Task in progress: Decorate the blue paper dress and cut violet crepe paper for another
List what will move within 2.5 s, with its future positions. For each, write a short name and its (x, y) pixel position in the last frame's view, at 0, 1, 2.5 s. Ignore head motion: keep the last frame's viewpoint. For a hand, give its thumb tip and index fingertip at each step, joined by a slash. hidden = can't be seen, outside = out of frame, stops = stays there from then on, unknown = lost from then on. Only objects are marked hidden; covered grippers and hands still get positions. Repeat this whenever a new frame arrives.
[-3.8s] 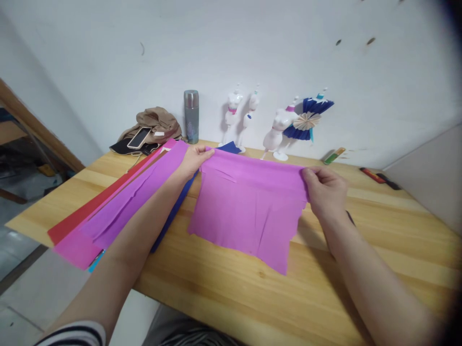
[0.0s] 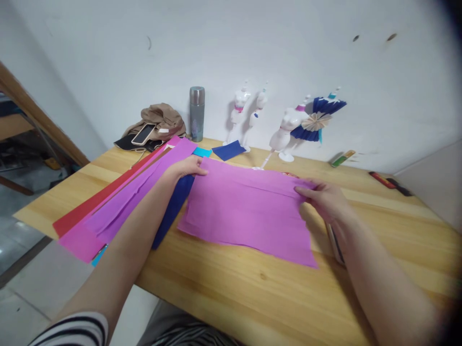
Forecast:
cut sheet of violet crepe paper: (249, 210) (255, 230) (255, 222)
left hand: (209, 177)/(203, 172) (218, 183)/(221, 179) (211, 198)/(215, 192)
right hand: (290, 189)/(293, 182) (272, 208)/(275, 209) unknown

